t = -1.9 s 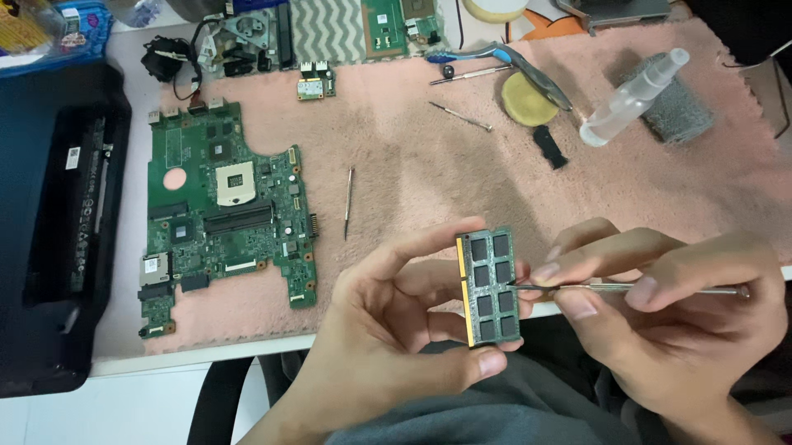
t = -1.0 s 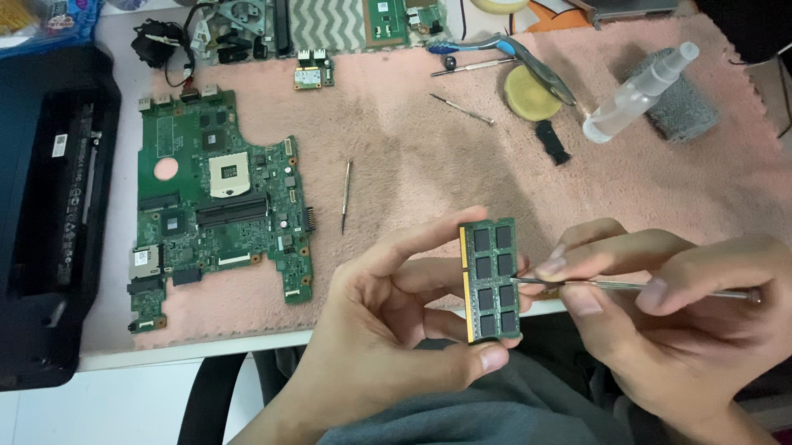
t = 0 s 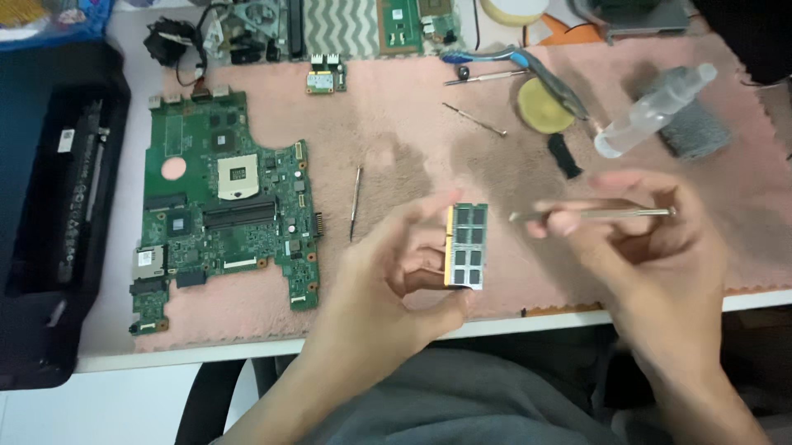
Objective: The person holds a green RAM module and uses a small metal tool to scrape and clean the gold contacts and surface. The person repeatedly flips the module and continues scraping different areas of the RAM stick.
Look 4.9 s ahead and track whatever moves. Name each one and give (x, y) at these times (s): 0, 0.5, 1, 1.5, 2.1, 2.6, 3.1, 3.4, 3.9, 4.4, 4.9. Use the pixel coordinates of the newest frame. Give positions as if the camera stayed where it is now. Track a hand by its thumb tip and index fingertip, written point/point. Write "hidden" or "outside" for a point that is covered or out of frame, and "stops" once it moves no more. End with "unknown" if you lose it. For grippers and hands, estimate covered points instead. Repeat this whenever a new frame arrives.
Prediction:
green RAM module: (467, 246) (450, 242) (447, 234) stops
small silver precision screwdriver: (596, 214) (556, 215) (525, 233) (523, 234) (522, 234) (525, 228) (520, 235) stops
left hand: (475, 304)/(462, 197) (462, 294)/(445, 198) (458, 266)/(447, 234) (459, 263)/(446, 234) stops
right hand: (555, 225)/(592, 187) (530, 229)/(535, 218) (494, 246)/(524, 229) (494, 250)/(518, 234) (493, 245)/(519, 237) (497, 238)/(525, 229) (490, 245)/(517, 240) (492, 243)/(517, 238) (491, 249)/(514, 242) (496, 250)/(510, 248) (490, 249)/(515, 240)

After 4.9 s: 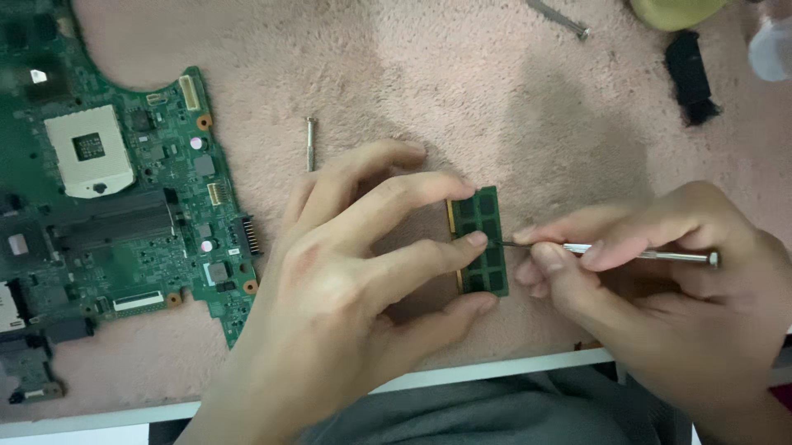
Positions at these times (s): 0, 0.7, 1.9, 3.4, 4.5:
green RAM module: (478, 242) (478, 244) (652, 432) outside (438, 232)
small silver precision screwdriver: (611, 251) (619, 242) (790, 415) (653, 357) (641, 216)
right hand: (544, 258)/(597, 256) (561, 245)/(616, 256) (689, 421)/(629, 417) (608, 300)/(548, 276) (667, 154)/(572, 186)

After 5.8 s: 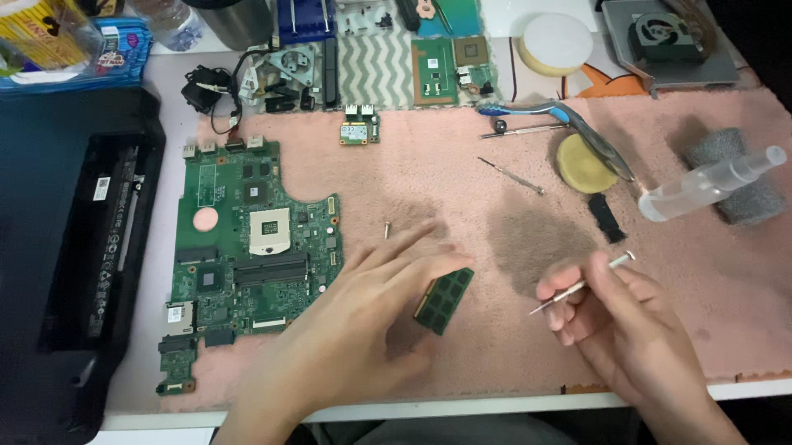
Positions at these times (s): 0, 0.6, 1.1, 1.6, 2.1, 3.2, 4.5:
green RAM module: (443, 299) (467, 309) (456, 270) (451, 260) stops
small silver precision screwdriver: (582, 284) (597, 277) (584, 235) (561, 204) (537, 245) (528, 241) (527, 242)
left hand: (419, 348)/(473, 271) (473, 352)/(466, 277) (462, 297)/(452, 273) (456, 284)/(444, 266) (455, 278)/(453, 263) (459, 285)/(458, 259) (458, 284)/(459, 258)
right hand: (596, 259)/(557, 288) (577, 285)/(567, 255) (599, 263)/(563, 239) (531, 234)/(516, 216) (506, 259)/(511, 254) (496, 252)/(498, 250) (490, 254)/(495, 250)

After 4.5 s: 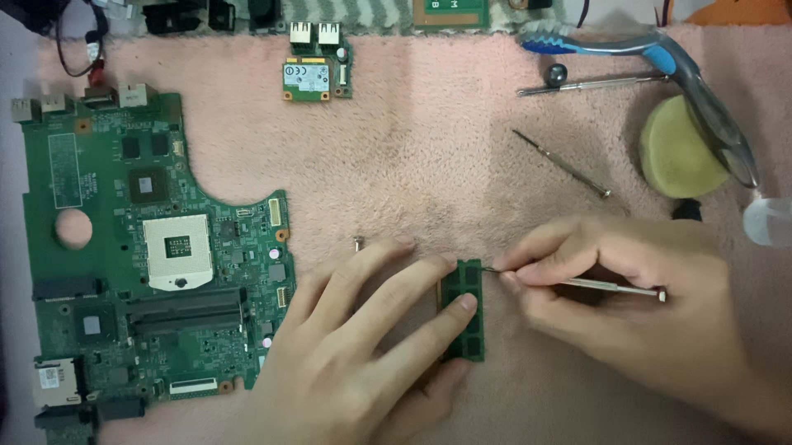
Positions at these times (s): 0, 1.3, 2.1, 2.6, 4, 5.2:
green RAM module: (463, 310) (461, 312) (461, 312) (470, 325) (469, 318) (463, 320)
small silver precision screwdriver: (574, 282) (575, 312) (579, 304) (577, 306) (573, 296) (578, 297)
left hand: (466, 355)/(468, 306) (463, 354)/(469, 307) (465, 357)/(463, 318) (486, 380)/(462, 332) (481, 376)/(459, 327) (470, 368)/(453, 333)
right hand: (513, 287)/(523, 289) (506, 321)/(518, 333) (521, 316)/(507, 313) (517, 317)/(516, 315) (519, 303)/(511, 307) (508, 296)/(525, 302)

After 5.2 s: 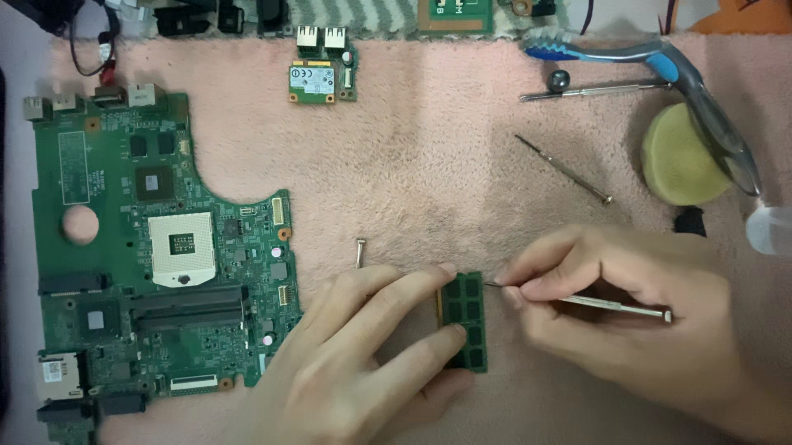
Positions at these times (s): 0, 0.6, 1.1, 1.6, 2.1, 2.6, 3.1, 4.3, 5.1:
small silver precision screwdriver: (578, 300) (575, 305) (575, 338) (574, 322) (572, 326) (572, 331) (573, 336) (569, 337) (567, 341)
left hand: (469, 369)/(452, 334) (467, 370)/(456, 333) (474, 382)/(448, 341) (466, 369)/(444, 335) (469, 368)/(445, 335) (470, 373)/(447, 336) (473, 368)/(446, 335) (462, 387)/(440, 306) (463, 383)/(422, 301)
right hand: (507, 299)/(525, 305) (511, 320)/(522, 309) (513, 354)/(531, 355) (518, 334)/(524, 336) (509, 337)/(520, 340) (509, 342)/(519, 346) (508, 343)/(540, 353) (505, 348)/(524, 351) (504, 352)/(526, 356)

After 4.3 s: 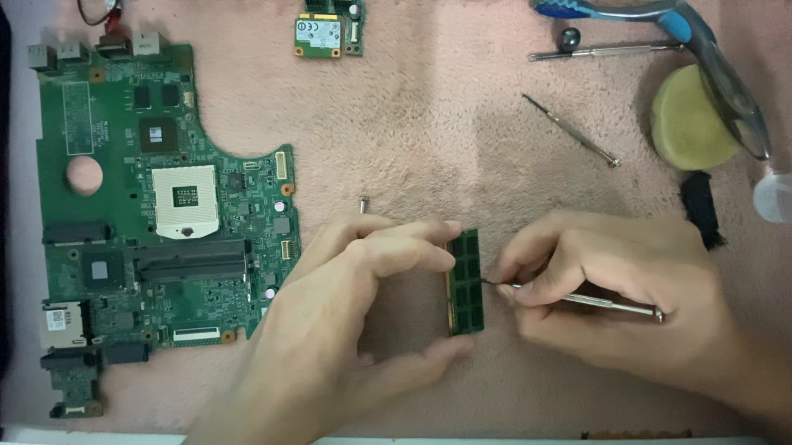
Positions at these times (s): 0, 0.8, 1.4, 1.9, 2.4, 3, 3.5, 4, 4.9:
green RAM module: (464, 282) (462, 283) (460, 281) (458, 280) (458, 281) (456, 280) (455, 280) (450, 270) (450, 270)
left hand: (465, 345)/(446, 263) (466, 341)/(428, 254) (461, 342)/(429, 255) (457, 335)/(433, 253) (458, 336)/(438, 257) (462, 328)/(437, 260) (461, 332)/(438, 255) (455, 326)/(429, 244) (458, 322)/(434, 248)

